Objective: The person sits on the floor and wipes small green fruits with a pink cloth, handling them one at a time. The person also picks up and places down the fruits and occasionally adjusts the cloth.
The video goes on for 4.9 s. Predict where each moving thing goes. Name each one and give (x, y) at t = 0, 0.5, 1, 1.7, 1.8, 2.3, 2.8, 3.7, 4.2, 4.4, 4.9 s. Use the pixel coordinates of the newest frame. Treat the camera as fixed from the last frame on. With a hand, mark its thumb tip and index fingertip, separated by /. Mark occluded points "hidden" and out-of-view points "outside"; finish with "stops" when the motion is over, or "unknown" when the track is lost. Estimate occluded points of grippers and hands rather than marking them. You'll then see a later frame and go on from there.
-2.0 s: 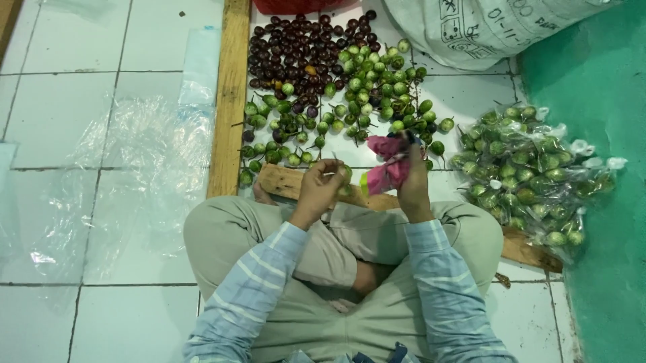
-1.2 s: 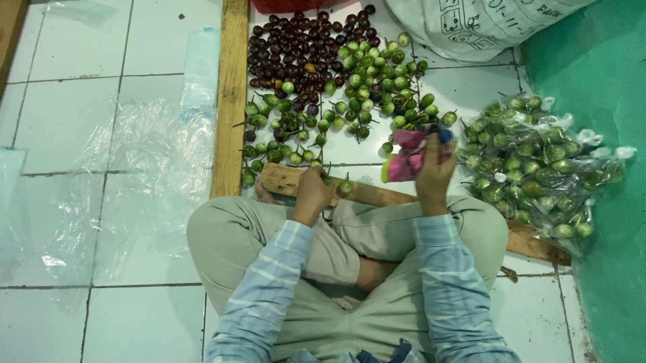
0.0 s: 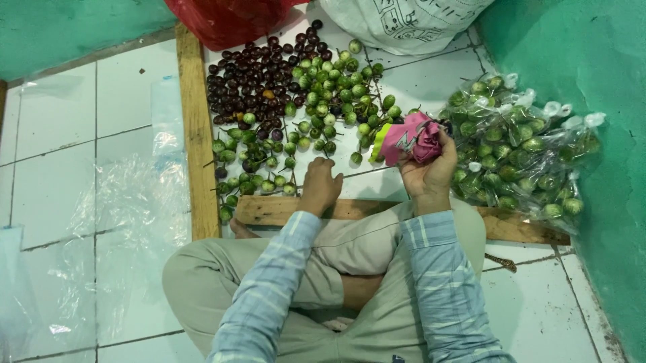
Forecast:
pink cloth: (410, 140) (410, 141) (408, 141) (334, 182) (333, 183) (326, 191) (332, 190) (338, 180) (343, 172) (325, 187) (342, 179)
small green fruit: (356, 158) (364, 166) (372, 173) hidden hidden hidden hidden hidden (314, 185) (316, 186) (320, 190)
left hand: (339, 174)/(332, 164) (383, 167)/(379, 154) (373, 170)/(374, 165) (328, 179)/(330, 178) (322, 179)/(324, 181) (317, 188)/(317, 184) (319, 192)/(324, 194) (314, 189)/(316, 172) (305, 179)/(314, 179) (310, 183)/(317, 180) (312, 183)/(320, 187)
right hand: (441, 131)/(431, 132) (441, 129)/(432, 127) (436, 125)/(425, 128) (330, 171)/(336, 188) (334, 172)/(335, 191) (305, 195)/(311, 191) (316, 190)/(329, 196) (318, 183)/(320, 185) (341, 160)/(331, 168) (301, 194)/(309, 184) (329, 174)/(325, 185)

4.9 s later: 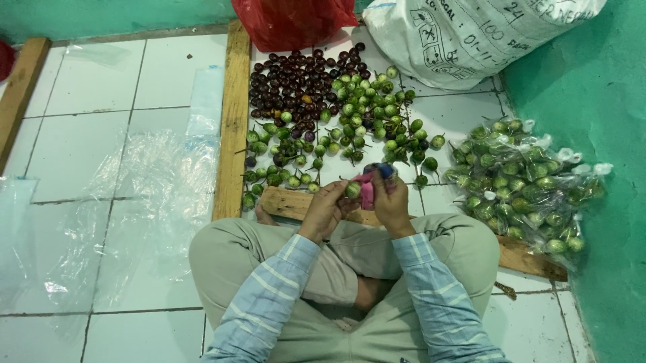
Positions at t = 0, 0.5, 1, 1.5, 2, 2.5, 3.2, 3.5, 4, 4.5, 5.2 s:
pink cloth: (373, 184) (353, 189) (376, 181) (374, 181) (371, 192) (391, 188) stops
small green fruit: (352, 190) (330, 190) (310, 191) hidden hidden hidden hidden hidden hidden hidden (318, 210)
small clear plastic bag: hidden hidden hidden hidden hidden hidden hidden hidden (190, 191) (223, 163) (348, 150)
left hand: (346, 182)/(353, 187) (353, 187)/(355, 196) (315, 198)/(313, 203) (309, 206)/(308, 212) (311, 205)/(308, 212) (304, 201)/(298, 203) (183, 211)/(171, 209) (183, 215)/(159, 210) (187, 207)/(188, 199) (229, 191)/(233, 186) (315, 149)/(314, 152)
right hand: (374, 172)/(366, 183) (349, 185)/(358, 191) (380, 173)/(379, 187) (378, 173)/(374, 180) (364, 200)/(384, 186) (324, 197)/(332, 187) (190, 205)/(196, 199) (184, 211)/(190, 203) (198, 194)/(206, 191) (239, 167)/(235, 165) (392, 149)/(402, 136)

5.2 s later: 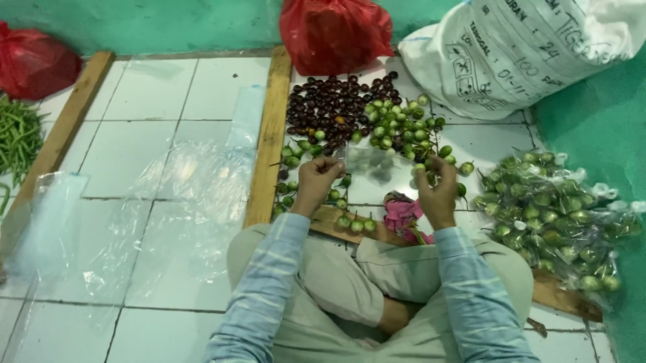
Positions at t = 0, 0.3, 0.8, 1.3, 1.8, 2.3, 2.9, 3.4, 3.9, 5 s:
small green fruit: (369, 226) (369, 226) (369, 226) (369, 226) (369, 226) (369, 226) (363, 222) (369, 198) (378, 190) (363, 197)
small clear plastic bag: (376, 166) (383, 161) (368, 163) (359, 165) (369, 180) (372, 179) (355, 175) (356, 176) (368, 181) (366, 192)
left hand: (345, 163)/(343, 166) (379, 186)/(376, 191) (369, 186)/(368, 190) (352, 176)/(352, 179) (362, 189)/(360, 183) (365, 186)/(367, 182) (341, 176)/(345, 168) (345, 176)/(348, 168) (365, 187)/(368, 179) (360, 183)/(361, 181)
right hand: (418, 169)/(429, 157) (380, 178)/(379, 176) (377, 178)/(375, 179) (376, 189)/(374, 177) (375, 196)/(378, 174) (384, 186)/(388, 169) (357, 229)/(359, 216) (366, 203)/(366, 197) (370, 191)/(384, 193) (379, 194)/(377, 197)

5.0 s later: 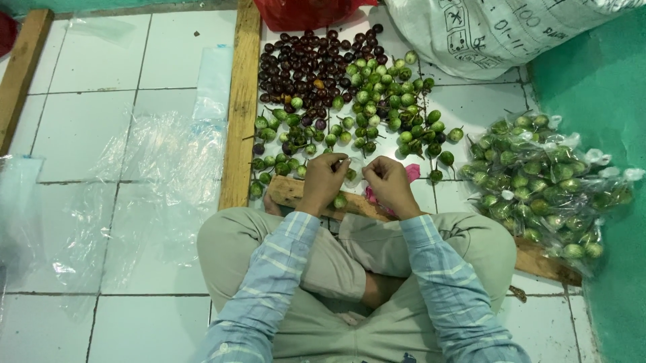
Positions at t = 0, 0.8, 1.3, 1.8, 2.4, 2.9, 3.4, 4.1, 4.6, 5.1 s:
small green fruit: (339, 202) (351, 206) (351, 168) (353, 169) hidden hidden hidden hidden hidden hidden
small clear plastic bag: (353, 169) (346, 168) (349, 167) (350, 171) (349, 170) (349, 173) (350, 173) (355, 178) (361, 188) (357, 199)
left hand: (347, 160)/(348, 157) (340, 154)/(342, 153) (343, 152)/(346, 152) (345, 155)/(347, 155) (336, 157)/(343, 154) (336, 156)/(342, 153) (344, 155)/(348, 151) (349, 163)/(353, 159) (356, 196)/(358, 185) (345, 204)/(352, 199)
right hand: (368, 171)/(365, 174) (349, 210)/(345, 200) (348, 179)/(351, 158) (354, 179)/(357, 161) (340, 191)/(338, 183) (328, 212)/(328, 209) (353, 177)/(361, 160) (359, 178)/(358, 175) (368, 190)/(362, 183) (368, 205)/(361, 196)

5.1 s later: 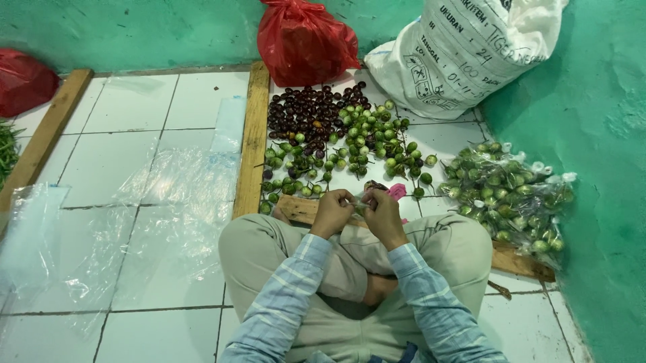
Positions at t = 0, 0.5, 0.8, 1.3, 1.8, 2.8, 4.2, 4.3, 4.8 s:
small clear plastic bag: (358, 205) (356, 215) (358, 212) (390, 223) (412, 195) (393, 187) (374, 163) stops
left hand: (349, 209)/(355, 206) (359, 205)/(364, 201) (373, 237)/(369, 205) (380, 229)/(389, 234) (403, 200)/(398, 213) (390, 166)/(394, 165) (372, 159)/(375, 157) (373, 158)/(376, 156) (371, 162)/(371, 164)
right hand: (368, 210)/(362, 202) (362, 218)/(355, 197) (368, 212)/(356, 188) (420, 195)/(411, 177) (445, 153)/(444, 140) (383, 173)/(374, 173) (378, 161)/(380, 142) (380, 159)/(385, 143) (373, 163)/(379, 149)

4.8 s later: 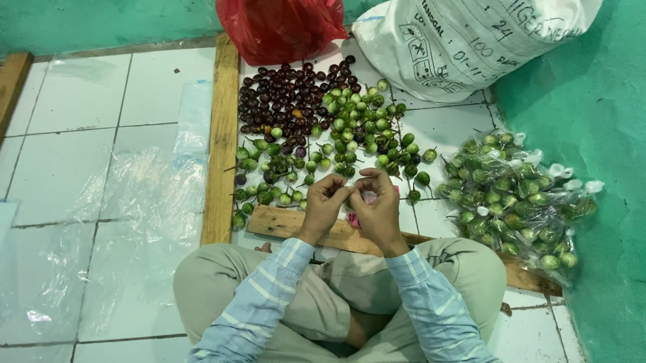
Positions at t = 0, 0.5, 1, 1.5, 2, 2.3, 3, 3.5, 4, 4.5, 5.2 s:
small clear plastic bag: (349, 195) (345, 191) (346, 193) (342, 197) (337, 193) (333, 195) (374, 194) (586, 197) (569, 189) stops
left hand: (351, 186)/(350, 189) (348, 185)/(345, 183) (352, 185)/(351, 185) (349, 188)/(344, 189) (336, 180)/(338, 182) (332, 182)/(335, 181) (353, 169)/(359, 174) (553, 183)/(532, 166) (578, 189)/(549, 167) (479, 177)/(461, 172) (295, 215)/(291, 201)
right hand: (351, 193)/(359, 175) (350, 188)/(348, 184) (353, 191)/(351, 188) (347, 190)/(345, 188) (340, 193)/(338, 192) (333, 196)/(336, 197) (377, 206)/(386, 180) (564, 197)/(599, 189) (552, 186)/(593, 180) (473, 178)/(496, 161) (360, 209)/(364, 197)

